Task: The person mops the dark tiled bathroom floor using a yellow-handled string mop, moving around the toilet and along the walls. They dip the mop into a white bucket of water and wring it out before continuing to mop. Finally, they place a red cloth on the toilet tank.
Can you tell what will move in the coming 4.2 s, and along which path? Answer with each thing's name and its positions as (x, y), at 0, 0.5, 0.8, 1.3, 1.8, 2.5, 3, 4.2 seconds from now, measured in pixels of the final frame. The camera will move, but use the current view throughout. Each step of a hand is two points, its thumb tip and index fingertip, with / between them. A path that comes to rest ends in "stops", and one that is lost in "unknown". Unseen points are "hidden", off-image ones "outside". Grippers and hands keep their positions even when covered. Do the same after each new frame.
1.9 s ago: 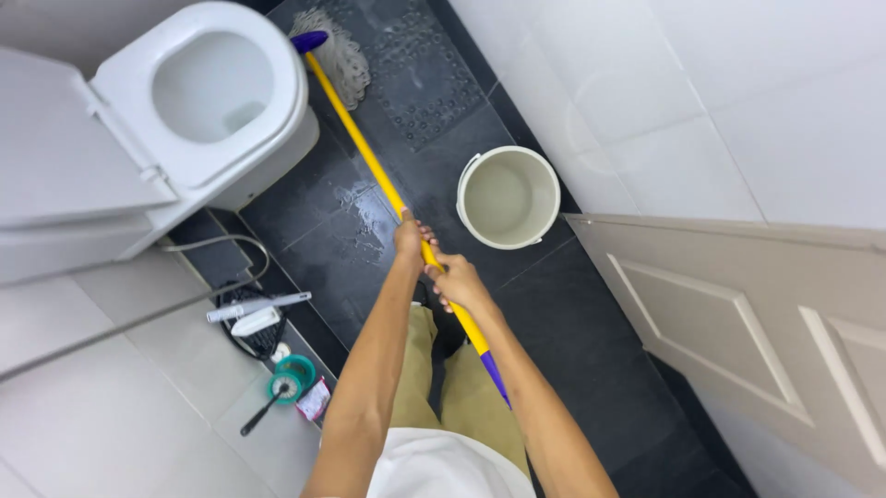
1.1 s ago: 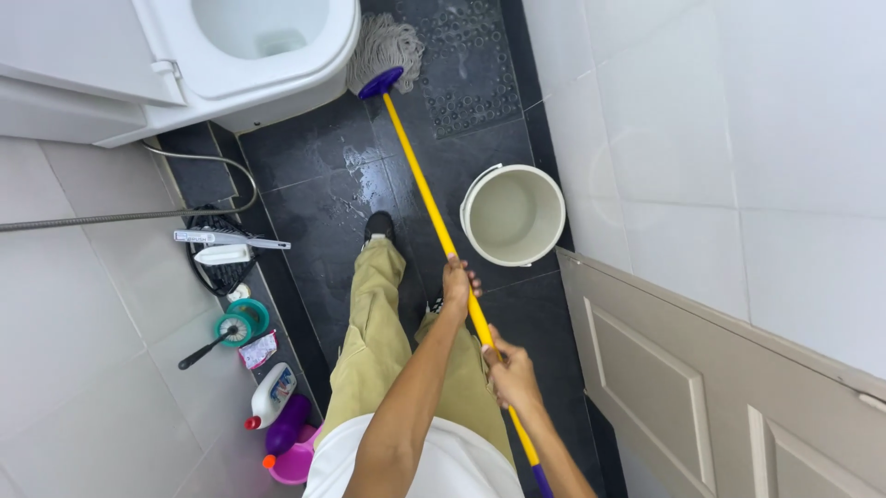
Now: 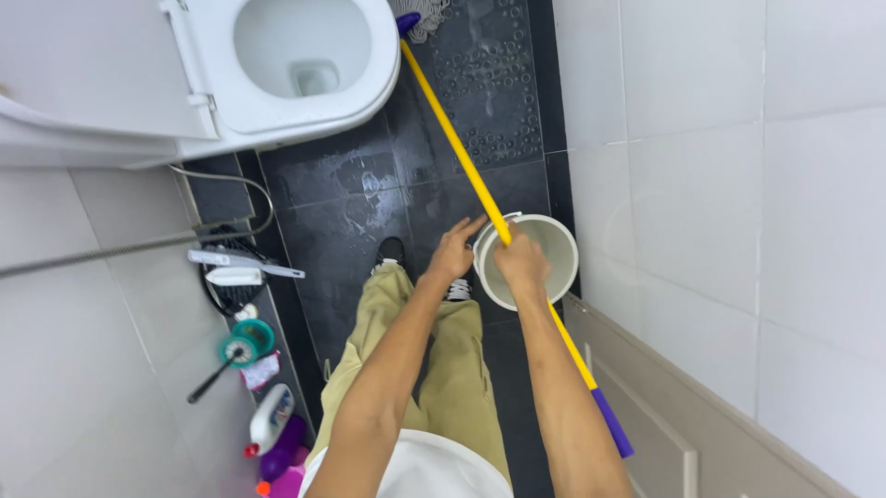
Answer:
yellow-handled string mop: (486, 201) (501, 218) (494, 258) (511, 254) (453, 242) (513, 240) (482, 277) (438, 305)
left hand: (467, 253)/(484, 215) (530, 278)/(546, 250) (551, 322)/(549, 295) (503, 259)/(500, 237) (444, 242)/(439, 228) (585, 262)/(571, 245) (487, 281)/(472, 263) (501, 326)/(483, 306)
right hand: (502, 244)/(515, 221) (575, 321)/(581, 292) (593, 370)/(596, 337) (545, 281)/(550, 254) (476, 260)/(476, 235) (639, 287)/(642, 257) (514, 300)/(513, 272) (491, 339)/(496, 327)

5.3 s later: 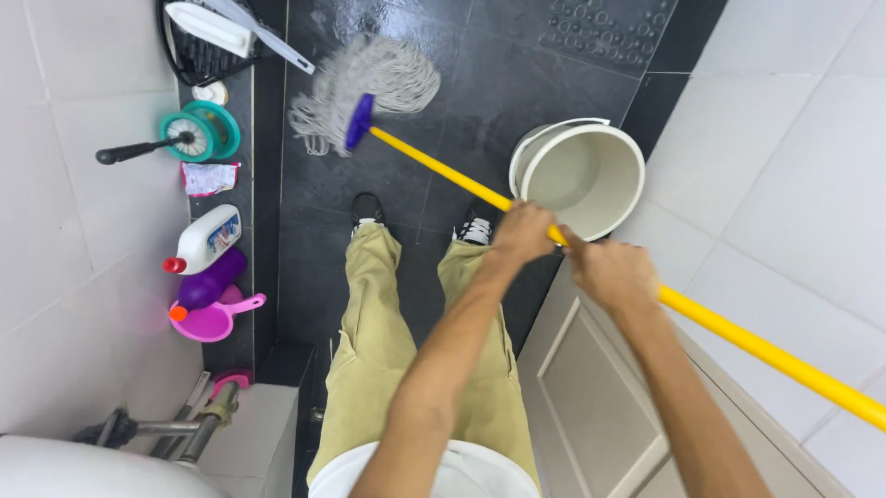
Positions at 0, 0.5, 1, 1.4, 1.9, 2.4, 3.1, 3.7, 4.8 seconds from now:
yellow-handled string mop: (498, 202) (457, 215) (542, 246) (515, 272) (441, 260) (396, 270) (489, 297) (387, 295) (487, 345)
left hand: (548, 238)/(546, 231) (473, 204)/(454, 199) (624, 290)/(587, 281) (592, 309)/(555, 300) (441, 249)/(437, 247) (413, 264)/(386, 247) (497, 296)/(493, 280) (398, 298)/(376, 270) (493, 345)/(475, 325)
right hand: (570, 254)/(562, 227) (484, 242)/(481, 218) (637, 339)/(638, 315) (606, 356)/(599, 326) (458, 294)/(461, 256) (398, 282)/(394, 265) (492, 310)/(502, 302) (386, 309)/(394, 296) (486, 357)/(485, 342)

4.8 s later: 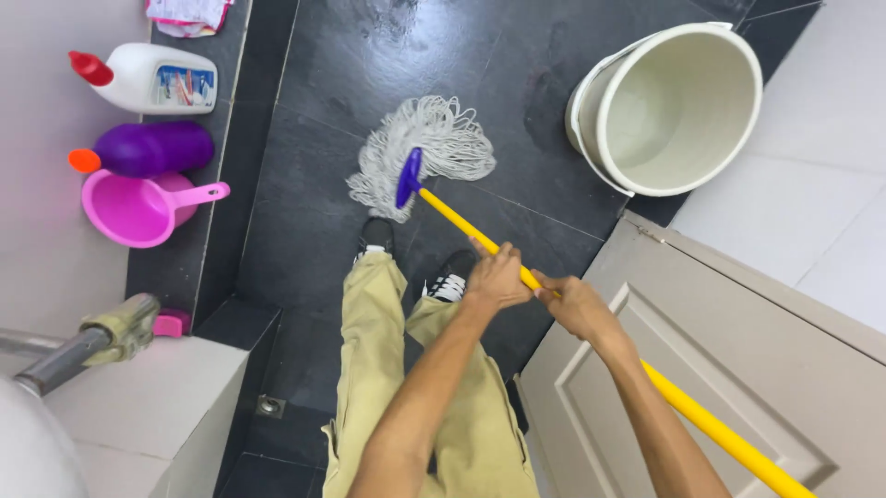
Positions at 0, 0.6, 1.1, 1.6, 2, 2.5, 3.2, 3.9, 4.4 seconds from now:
yellow-handled string mop: (527, 278) (383, 234) (472, 326) (456, 343) (372, 305) (452, 319) (417, 343) (373, 369) (486, 423)
left hand: (533, 284)/(507, 257) (395, 241)/(377, 229) (484, 342)/(464, 308) (468, 353)/(455, 325) (387, 308)/(371, 291) (468, 328)/(440, 299) (431, 348)/(412, 325) (389, 372)/(374, 348) (499, 434)/(482, 403)
right hand: (533, 284)/(530, 268) (385, 249)/(391, 241) (471, 345)/(477, 326) (455, 365)/(460, 344) (374, 324)/(373, 305) (454, 338)/(453, 317) (416, 361)/(417, 342) (370, 396)/(367, 376) (487, 446)/(490, 426)

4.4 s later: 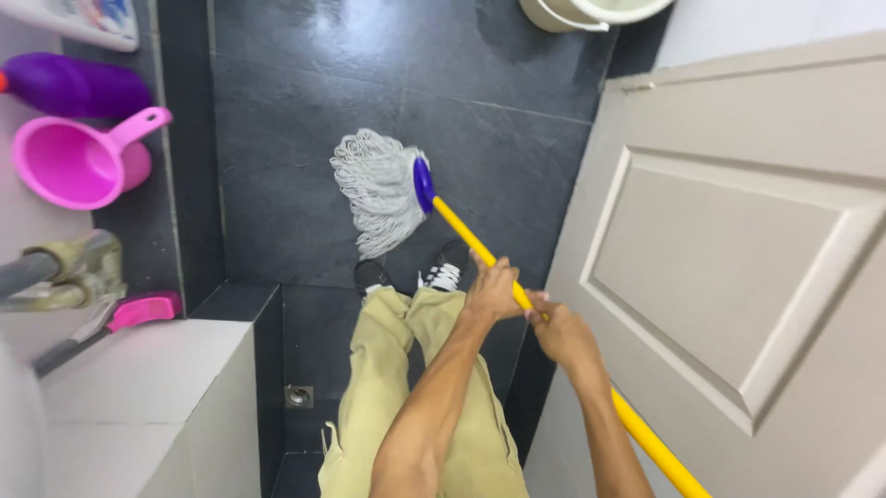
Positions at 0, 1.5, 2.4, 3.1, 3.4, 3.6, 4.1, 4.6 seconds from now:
yellow-handled string mop: (521, 296) outside outside outside outside hidden hidden hidden
left hand: (539, 308)/(512, 286) outside outside outside outside outside unknown
right hand: (527, 310)/(524, 291) outside outside outside unknown

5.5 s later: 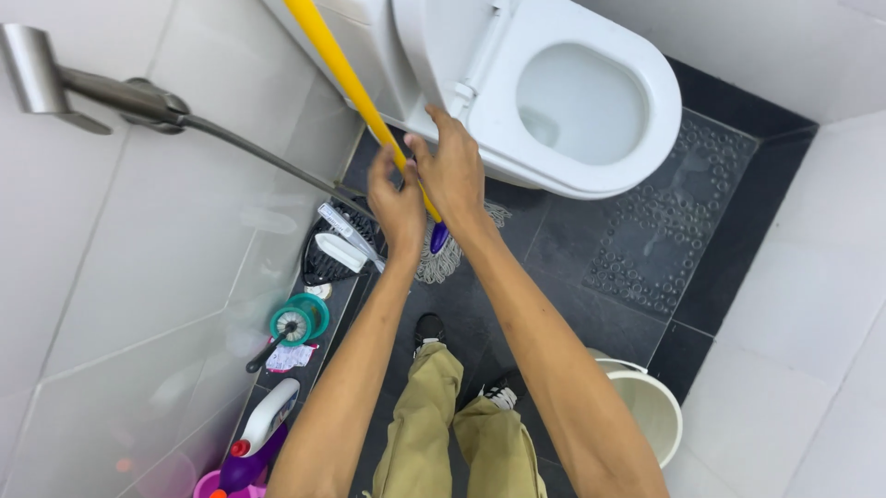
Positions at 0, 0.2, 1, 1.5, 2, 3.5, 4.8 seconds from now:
yellow-handled string mop: (388, 141) (397, 184) stops
white plastic bucket: (642, 412) (642, 412) (642, 412) (634, 414) (638, 423) (700, 262) (740, 158)
left hand: (411, 164)/(386, 147) (474, 183)/(466, 167) (632, 359)/(632, 351) (610, 353)/(607, 345) (600, 392)/(587, 381) (786, 246)/(786, 278) (850, 92)/(842, 85)
right hand: (411, 135)/(432, 104) (481, 178)/(501, 152) (663, 390)/(672, 379) (631, 360)/(638, 355) (636, 391)/(649, 373) (812, 247)/(766, 270) (863, 86)/(858, 96)

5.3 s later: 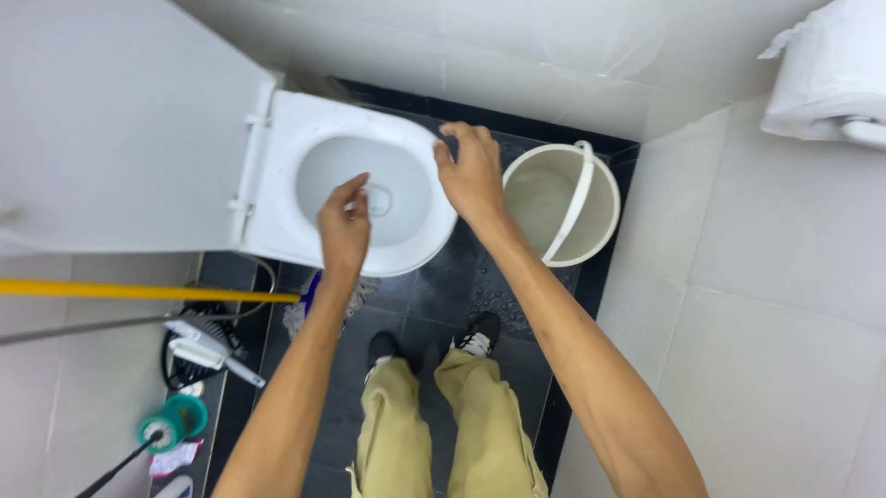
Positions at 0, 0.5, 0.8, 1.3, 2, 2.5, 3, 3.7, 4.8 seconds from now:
yellow-handled string mop: (173, 293) (173, 293) (92, 246) (240, 236) (463, 337) (601, 388) (525, 449) (431, 378) (514, 463)
left hand: (362, 191)/(368, 175) (42, 331)/(21, 329) (31, 298)/outside (213, 309)/(209, 296) (471, 418)/(464, 414) (608, 487)/(610, 457) (584, 493)/(577, 470) (423, 452)/(423, 433) outside/(533, 487)
right hand: (438, 145)/(445, 132) (32, 305)/(49, 293) outside (104, 326)/(125, 346) (454, 426)/(445, 453) outside outside (389, 457)/(387, 488) outside

